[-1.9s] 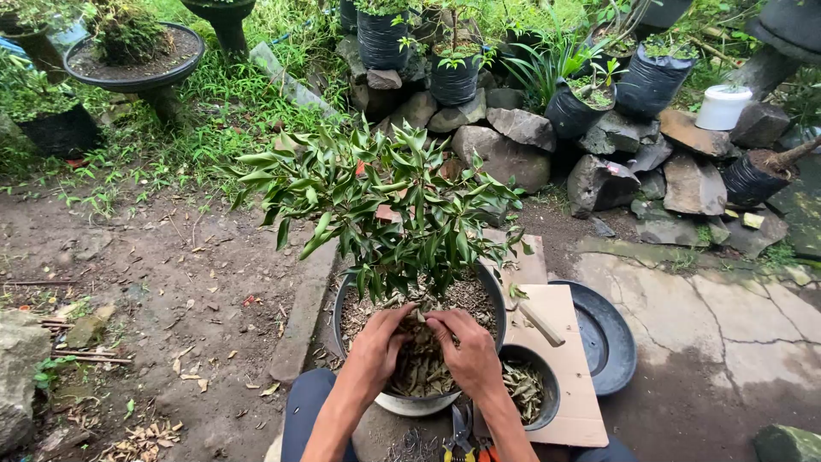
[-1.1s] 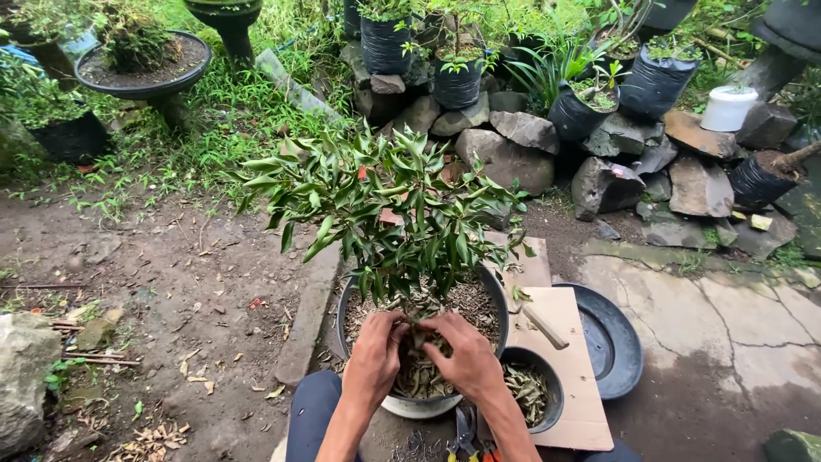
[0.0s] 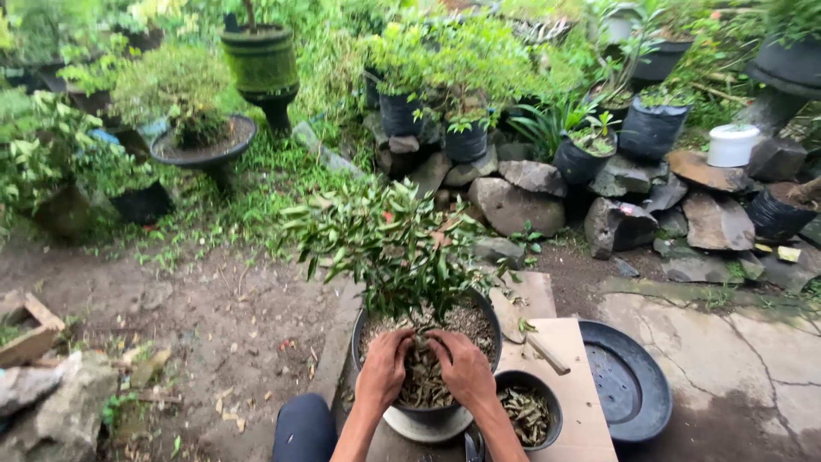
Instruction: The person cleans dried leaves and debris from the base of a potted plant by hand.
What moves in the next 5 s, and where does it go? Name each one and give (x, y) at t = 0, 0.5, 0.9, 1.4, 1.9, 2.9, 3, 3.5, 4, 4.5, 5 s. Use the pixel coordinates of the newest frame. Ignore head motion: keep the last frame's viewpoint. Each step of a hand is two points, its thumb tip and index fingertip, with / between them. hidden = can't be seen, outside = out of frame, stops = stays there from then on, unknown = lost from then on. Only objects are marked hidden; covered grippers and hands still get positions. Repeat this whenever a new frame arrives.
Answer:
pile of dried leaves: (422, 373) (421, 372) (415, 378) (418, 375) (418, 381) (422, 390) (423, 387) (429, 379) (432, 378) (447, 384) (446, 385)
left hand: (408, 342)/(413, 334) (406, 339)/(409, 329) (403, 344)/(407, 335) (401, 343)/(407, 336) (415, 356)/(400, 330) (406, 363)/(422, 324) (410, 370)/(418, 326) (398, 339)/(418, 329) (420, 364)/(416, 330) (424, 374)/(440, 349) (430, 367)/(438, 346)
right hand: (431, 343)/(427, 333) (426, 347)/(422, 333) (419, 353)/(418, 335) (419, 350)/(415, 335) (423, 344)/(419, 328) (431, 357)/(432, 337) (434, 360)/(433, 337) (440, 365)/(430, 343) (443, 389)/(443, 337) (452, 378)/(448, 341) (465, 365)/(458, 351)

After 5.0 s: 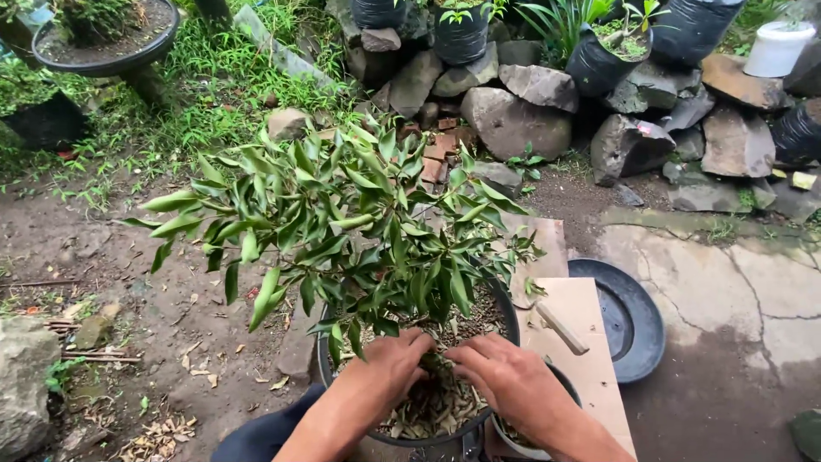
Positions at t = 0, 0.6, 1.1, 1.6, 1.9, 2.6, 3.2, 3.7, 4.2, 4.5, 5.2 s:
pile of dried leaves: (436, 395) (430, 397) (449, 395) (432, 386) (413, 392) (413, 391) (422, 392) (411, 392) (424, 390) (427, 390) (435, 390)
left hand: (417, 375)/(426, 351) (426, 373)/(415, 343) (443, 390)/(438, 354) (402, 421)/(398, 339) (393, 404)/(394, 336) (397, 390)/(402, 365) (387, 435)/(404, 379) (402, 378)/(408, 337) (413, 388)/(418, 357) (368, 357)/(403, 348) (421, 376)/(422, 354)
right hand: (456, 373)/(449, 356) (451, 371)/(444, 359) (547, 395)/(562, 395) (484, 387)/(474, 343) (455, 380)/(428, 373) (427, 399)/(429, 378) (450, 386)/(437, 363) (442, 390)/(417, 400) (446, 385)/(442, 376) (455, 376)/(444, 360) (474, 372)/(463, 360)

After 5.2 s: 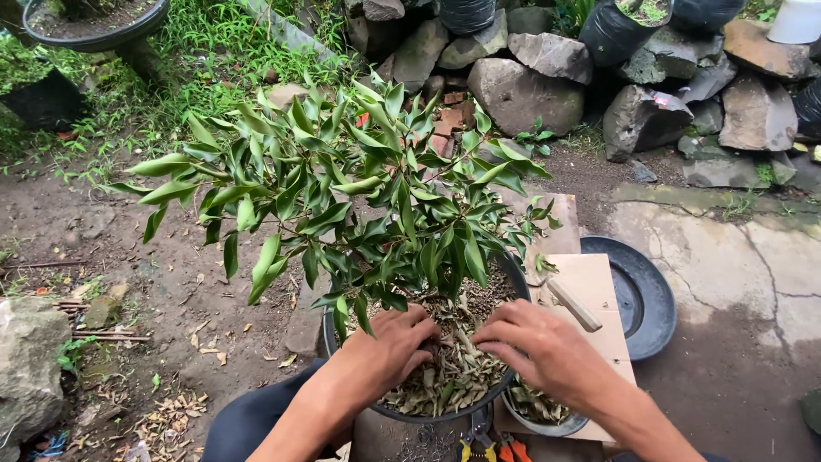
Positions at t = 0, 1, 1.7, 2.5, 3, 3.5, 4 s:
pile of dried leaves: (445, 370) (432, 372) (430, 368) (429, 364) (425, 365) (435, 359) (433, 366)
left hand: (431, 355)/(432, 333) (414, 388)/(426, 326) (407, 377)/(423, 337) (412, 395)/(379, 309) (396, 370)/(419, 328) (426, 366)/(414, 307) (419, 360)/(417, 320)
right hand: (486, 352)/(474, 340) (447, 384)/(445, 361) (455, 379)/(445, 351) (460, 386)/(456, 324) (449, 377)/(431, 341) (454, 372)/(459, 297) (450, 371)/(445, 324)

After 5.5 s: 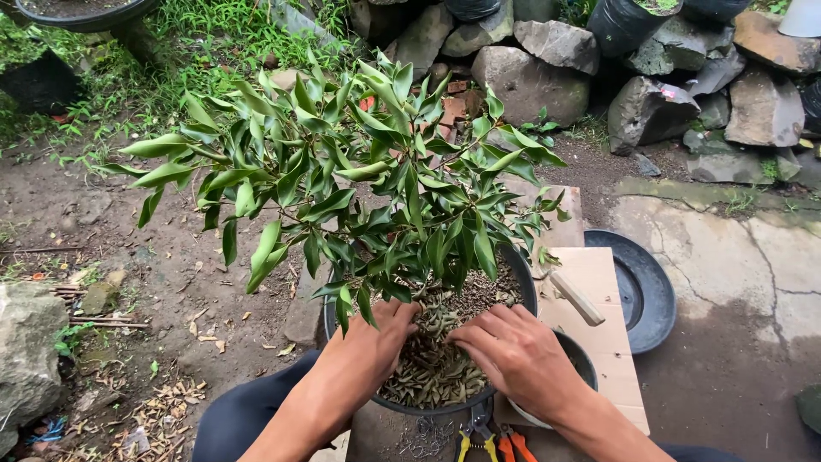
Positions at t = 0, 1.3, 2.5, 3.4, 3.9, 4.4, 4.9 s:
left hand: (402, 333)/(411, 319) (422, 339)/(412, 330) (418, 381)/(407, 333) (406, 376)/(414, 332) (425, 355)/(421, 297) (439, 377)/(430, 302) (419, 336)/(421, 316)
right hand: (464, 347)/(452, 334) (480, 338)/(467, 318) (491, 354)/(486, 317) (465, 361)/(463, 354) (467, 361)/(469, 354) (464, 362)/(459, 350) (473, 354)/(471, 344)

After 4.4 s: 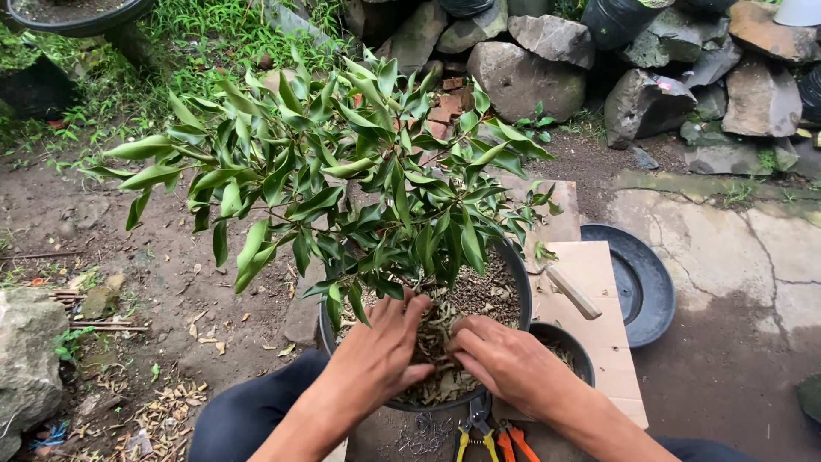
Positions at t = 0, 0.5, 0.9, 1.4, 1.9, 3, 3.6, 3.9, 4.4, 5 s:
left hand: (434, 374)/(424, 299) (414, 333)/(415, 313) (441, 348)/(438, 304) (432, 346)/(427, 307) (434, 349)/(423, 288) (421, 354)/(392, 302) (422, 376)/(418, 313) (405, 361)/(402, 304) (417, 346)/(411, 296) (414, 376)/(420, 306)
right hand: (459, 359)/(454, 347) (468, 350)/(465, 340) (544, 346)/(544, 350) (524, 330)/(512, 316) (442, 375)/(430, 334) (455, 328)/(430, 287) (440, 387)/(435, 320) (449, 358)/(448, 302) (446, 361)/(443, 302) (448, 374)/(434, 317)

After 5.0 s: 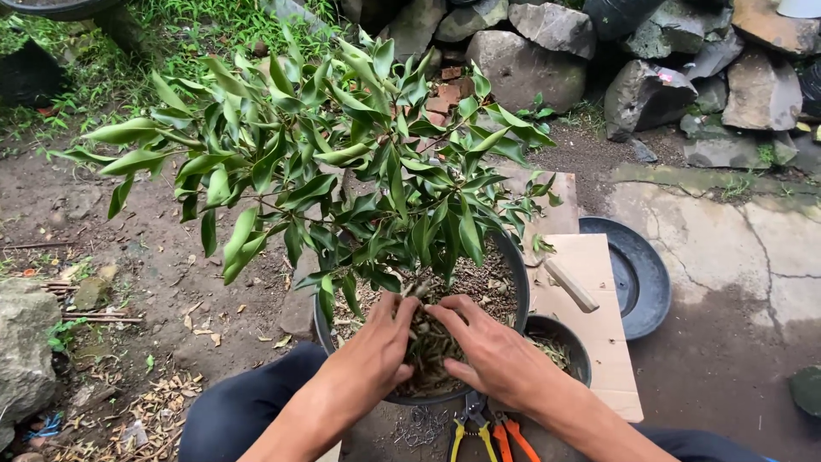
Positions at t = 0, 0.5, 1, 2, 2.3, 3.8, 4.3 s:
left hand: (409, 369)/(416, 299) (373, 341)/(414, 318) (420, 336)/(424, 302) (392, 384)/(366, 298) (400, 357)/(414, 319) (398, 347)/(402, 323) (404, 340)/(410, 328)
right hand: (444, 367)/(430, 310) (449, 334)/(450, 288) (454, 335)/(436, 300) (456, 374)/(460, 313) (445, 349)/(444, 323) (449, 344)/(446, 315) (446, 347)/(442, 326)

